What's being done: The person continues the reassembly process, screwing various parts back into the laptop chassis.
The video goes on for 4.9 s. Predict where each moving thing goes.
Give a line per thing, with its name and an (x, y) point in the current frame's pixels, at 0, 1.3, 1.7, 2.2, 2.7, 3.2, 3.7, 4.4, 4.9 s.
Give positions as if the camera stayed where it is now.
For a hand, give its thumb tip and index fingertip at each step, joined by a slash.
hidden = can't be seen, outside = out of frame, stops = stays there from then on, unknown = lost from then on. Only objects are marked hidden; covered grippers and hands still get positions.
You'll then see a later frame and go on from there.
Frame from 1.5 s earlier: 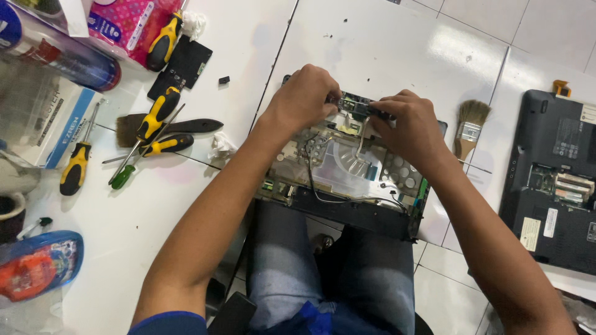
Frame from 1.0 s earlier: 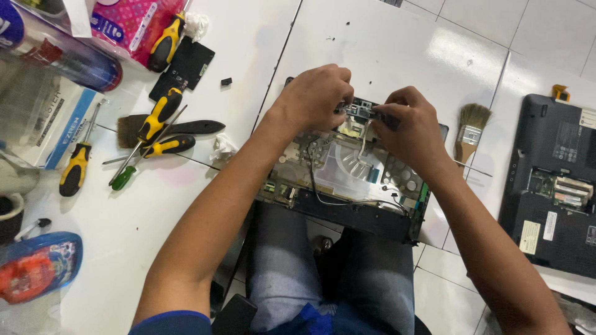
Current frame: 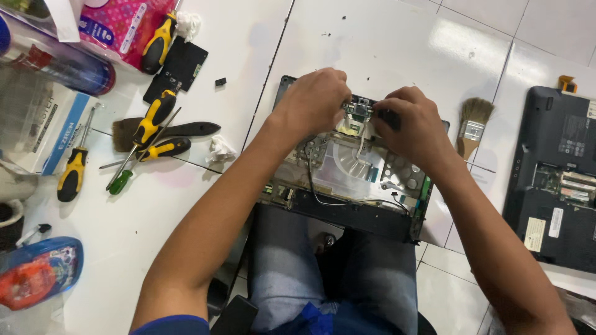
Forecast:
small green circuit board with metal bracket: (359, 109) (374, 104) (378, 104) (379, 103) (385, 99) (375, 94) (309, 58) (316, 66) (332, 84)
left hand: (338, 114)/(341, 107) (353, 100)/(357, 78) (358, 101)/(360, 79) (361, 98)/(363, 71) (378, 102)/(380, 100) (373, 118)/(374, 95) (318, 71)/(306, 55) (322, 72)/(306, 54) (340, 94)/(324, 78)
right hand: (377, 123)/(376, 107) (394, 104)/(389, 99) (398, 100)/(393, 99) (397, 103)/(394, 98) (413, 82)/(398, 98) (379, 101)/(380, 93) (351, 24)/(345, 10) (433, 111)/(437, 95) (394, 97)/(396, 83)

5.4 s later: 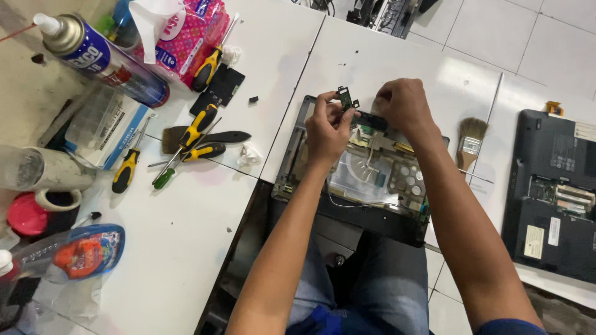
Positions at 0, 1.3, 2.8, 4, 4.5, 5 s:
small green circuit board with metal bracket: (346, 100) (347, 99) (347, 98) (354, 103) (351, 101) (329, 96)
left hand: (352, 109)/(340, 97) (353, 111)/(342, 97) (353, 111)/(343, 98) (357, 115)/(349, 99) (356, 112)/(345, 97) (335, 98)/(321, 89)
right hand: (379, 98)/(377, 94) (354, 101)/(356, 94) (352, 101)/(351, 98) (352, 104)/(355, 95) (386, 95)/(385, 83) (378, 128)/(377, 117)

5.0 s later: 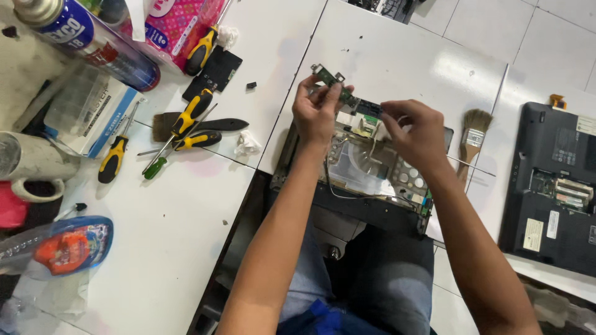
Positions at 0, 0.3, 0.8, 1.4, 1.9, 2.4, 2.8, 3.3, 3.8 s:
small green circuit board with metal bracket: (332, 82) (316, 73) (323, 76) (325, 85) stops
left hand: (338, 85)/(323, 75) (320, 72)/(305, 66) (331, 78)/(316, 67) (330, 85)/(314, 75) (334, 88)/(317, 79) stops
right hand: (382, 117)/(381, 106) (352, 119)/(350, 110) (341, 115)/(341, 110) (351, 108)/(351, 107) (346, 109)/(348, 107) (339, 109)/(341, 108) (342, 108)/(343, 106) (342, 107)/(347, 101) (341, 109)/(346, 100)

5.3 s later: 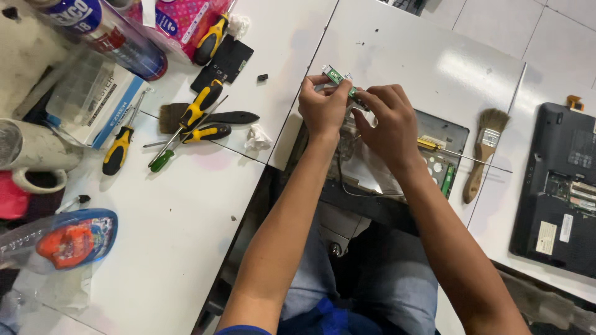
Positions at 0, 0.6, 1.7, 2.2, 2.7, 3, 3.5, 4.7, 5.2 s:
small green circuit board with metal bracket: (343, 86) (358, 95) (375, 106) (401, 121) (412, 128) (415, 128) (416, 137) (378, 130) (377, 156)
left hand: (347, 82)/(331, 78) (352, 75)/(335, 76) (378, 106)/(378, 102) (397, 121)/(401, 121) (406, 130)/(412, 130) (406, 132)/(416, 131) (407, 140)/(420, 136) (388, 126)/(391, 116) (384, 151)/(384, 154)
right hand: (356, 108)/(357, 95) (372, 101)/(374, 96) (418, 110)/(393, 102) (433, 133)/(421, 120) (447, 142)/(438, 135) (450, 141)/(445, 133) (447, 139)/(447, 140) (426, 131)/(429, 133) (399, 152)/(403, 150)

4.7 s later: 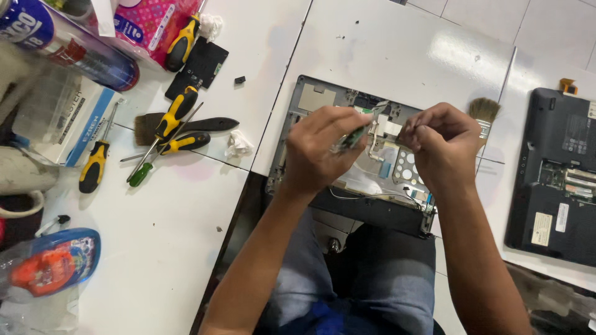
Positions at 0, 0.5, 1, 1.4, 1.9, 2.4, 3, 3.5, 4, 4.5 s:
small green circuit board with metal bracket: (359, 132) (363, 157) (372, 139) (394, 94) (377, 119) (365, 121) stops
long thin screwdriver with yellow and black handle: (488, 160) (488, 160) (488, 160) (488, 160) (453, 148) (432, 141) (425, 146) (438, 134) (511, 171) (491, 186)
left hand: (370, 127)/(371, 117) (368, 152)/(368, 156) (363, 111)/(360, 122) (405, 100)/(407, 100) (385, 129)/(385, 125) (371, 122)/(366, 119) (375, 119)/(370, 117) stops
right hand: (412, 128)/(416, 130) (387, 150)/(390, 148) (402, 132)/(392, 130) (408, 121)/(402, 125) (395, 135)/(393, 136) (404, 148)/(403, 130) (397, 139)/(392, 133) (420, 130)/(424, 117) (498, 124)/(477, 131) (471, 140)/(463, 144)

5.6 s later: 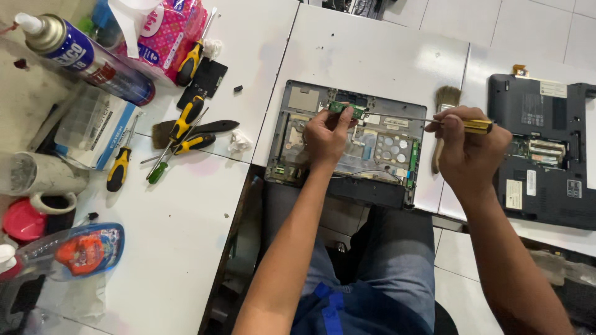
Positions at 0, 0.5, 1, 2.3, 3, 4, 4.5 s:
long thin screwdriver with yellow and black handle: (435, 121) (433, 124) (428, 125) (436, 169) (446, 115) (407, 117) (403, 119)
right hand: (451, 116)/(439, 120) (445, 118)/(434, 120) (440, 120)/(429, 122) (450, 170)/(441, 168) (467, 97)/(451, 110) (409, 102)/(409, 113) (404, 104)/(406, 116)

